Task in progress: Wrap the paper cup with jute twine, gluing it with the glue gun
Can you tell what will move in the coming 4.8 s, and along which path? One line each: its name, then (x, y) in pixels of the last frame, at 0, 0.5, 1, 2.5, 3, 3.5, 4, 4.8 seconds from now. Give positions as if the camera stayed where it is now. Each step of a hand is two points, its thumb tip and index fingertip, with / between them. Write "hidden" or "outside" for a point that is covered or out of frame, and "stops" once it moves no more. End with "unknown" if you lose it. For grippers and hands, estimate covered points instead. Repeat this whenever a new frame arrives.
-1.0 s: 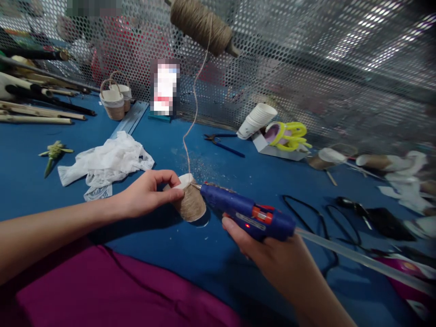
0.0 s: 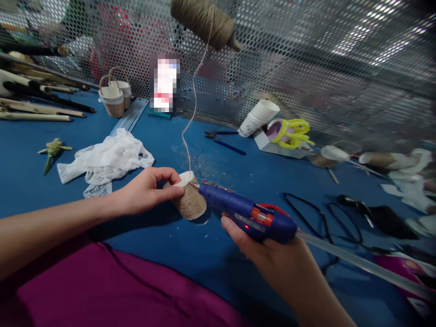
blue hot glue gun: (247, 214) (247, 215) (246, 217) (255, 208) (255, 207) (257, 210) (254, 205) (256, 208)
right hand: (224, 221)/(227, 220) (225, 222)/(226, 222) (224, 223)/(225, 219) (232, 218)/(241, 239) (234, 217)/(246, 242) (236, 220)/(241, 240) (233, 215)/(243, 232) (234, 220)/(237, 234)

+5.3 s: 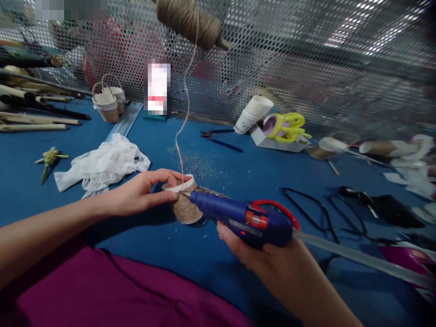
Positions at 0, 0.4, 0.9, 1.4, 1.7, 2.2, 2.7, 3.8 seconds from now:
blue hot glue gun: (242, 219) (252, 204) (247, 196) (249, 198) (250, 198) (253, 205) (254, 172) (230, 165)
right hand: (222, 229)/(219, 230) (231, 215)/(236, 230) (225, 205)/(234, 220) (228, 208)/(237, 225) (232, 211)/(238, 229) (231, 217)/(245, 237) (235, 181)/(238, 185) (179, 172)/(180, 176)

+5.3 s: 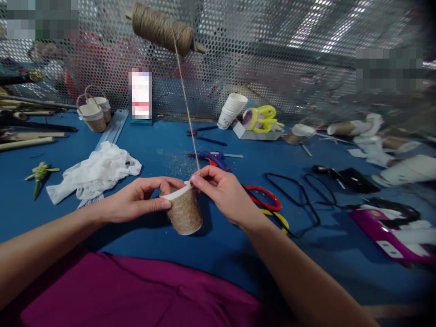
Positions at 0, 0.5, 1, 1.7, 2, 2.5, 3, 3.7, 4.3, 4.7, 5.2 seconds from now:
twine-wrapped paper cup: (184, 210) (185, 210) (186, 207) (183, 210) (183, 211) (181, 213) (178, 217) (177, 217) (177, 226) (180, 207) (182, 198)
blue hot glue gun: (215, 159) (215, 159) (215, 159) (215, 159) (215, 159) (215, 159) (215, 159) (215, 159) (214, 159) (213, 159) (229, 163)
jute twine strand: (188, 114) (186, 113) (183, 113) (179, 113) (177, 115) (175, 115) (168, 117) (169, 115) (181, 115) (163, 122) (163, 122)
left hand: (172, 201)/(167, 207) (169, 199)/(167, 202) (173, 209)/(172, 207) (181, 212)/(174, 208) (178, 214)/(175, 209) (181, 207)/(176, 205) (176, 205)/(169, 205) (175, 206)/(169, 204) (177, 214)/(169, 215) (175, 198)/(166, 200) (174, 193)/(167, 197)
right hand: (191, 177)/(193, 183) (190, 177)/(193, 182) (187, 181)/(188, 183) (183, 184)/(188, 189) (182, 186)/(187, 190) (179, 189)/(184, 190) (176, 171)/(175, 176) (189, 181)/(176, 188) (180, 159)/(175, 153) (217, 169)/(216, 169) (219, 181)/(223, 183)

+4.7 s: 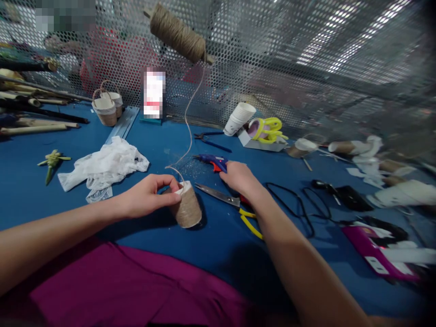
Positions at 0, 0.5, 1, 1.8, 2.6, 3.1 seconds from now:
twine-wrapped paper cup: (187, 205) (188, 197) (185, 188) stops
blue hot glue gun: (218, 163) (238, 169) (232, 194) (230, 198) (231, 200) (237, 197)
left hand: (182, 196)/(174, 198) (181, 192)/(174, 195) (178, 184)/(171, 187) stops
right hand: (221, 174)/(220, 173) (225, 185)/(228, 187) (236, 207)/(209, 204) (220, 201)/(210, 206) (220, 200)/(210, 206) (234, 211)/(211, 207)

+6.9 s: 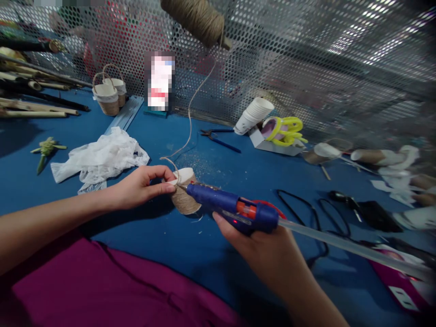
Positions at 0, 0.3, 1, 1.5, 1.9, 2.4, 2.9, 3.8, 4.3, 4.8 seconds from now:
twine-wrapped paper cup: (185, 193) (185, 193) (186, 193) (186, 197) (188, 203) (189, 210) (190, 215) (191, 218) stops
blue hot glue gun: (233, 208) (246, 201) (240, 187) (233, 166) (230, 172) stops
jute twine strand: (189, 117) (189, 117) (189, 117) (189, 117) (189, 117) (195, 117) (202, 119) (208, 120) stops
left hand: (176, 186)/(171, 189) (175, 186)/(169, 189) (176, 186)/(169, 189) (177, 189)/(172, 192) (179, 196)/(175, 197) (182, 201)/(177, 202) (181, 201)/(177, 202) (180, 204)/(177, 204) (181, 206)/(175, 204) (179, 200)/(176, 198)
right hand: (231, 222)/(214, 218) (244, 211)/(223, 209) (220, 197)/(224, 206) (227, 167)/(231, 181) (216, 164)/(210, 168) (205, 183)/(209, 188) (211, 184)/(213, 186) (209, 187)/(212, 190) (208, 186)/(212, 192) (212, 187)/(217, 192)

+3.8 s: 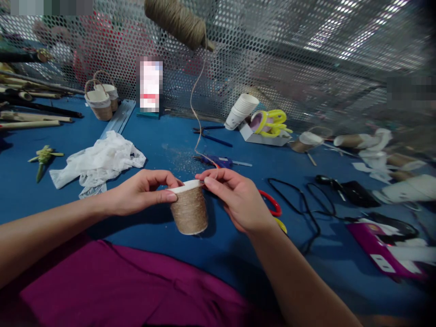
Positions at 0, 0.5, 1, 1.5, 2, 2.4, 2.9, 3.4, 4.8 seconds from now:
twine-wrapped paper cup: (189, 209) (191, 210) (191, 209) (189, 206) (184, 209) (182, 209) (181, 209) (177, 216) (183, 184)
blue hot glue gun: (219, 163) (219, 163) (219, 163) (219, 163) (219, 163) (219, 163) (219, 163) (219, 163) (236, 182)
jute twine strand: (198, 118) (198, 118) (196, 118) (198, 119) (195, 119) (196, 120) (195, 120) (191, 120) (180, 114)
left hand: (178, 197)/(176, 197) (179, 198)/(173, 198) (177, 192)/(174, 192) (174, 190)/(177, 190) (183, 205)/(178, 199) (179, 203)/(172, 203) (182, 205)/(178, 201) (181, 203)/(177, 209) (173, 181)/(168, 185)
right hand: (203, 179)/(207, 182) (202, 178)/(207, 184) (206, 178)/(211, 183) (203, 181)/(209, 183) (193, 190)/(198, 193) (194, 189)/(201, 195) (191, 192)/(198, 196) (184, 200)/(189, 208) (225, 194)/(214, 196)

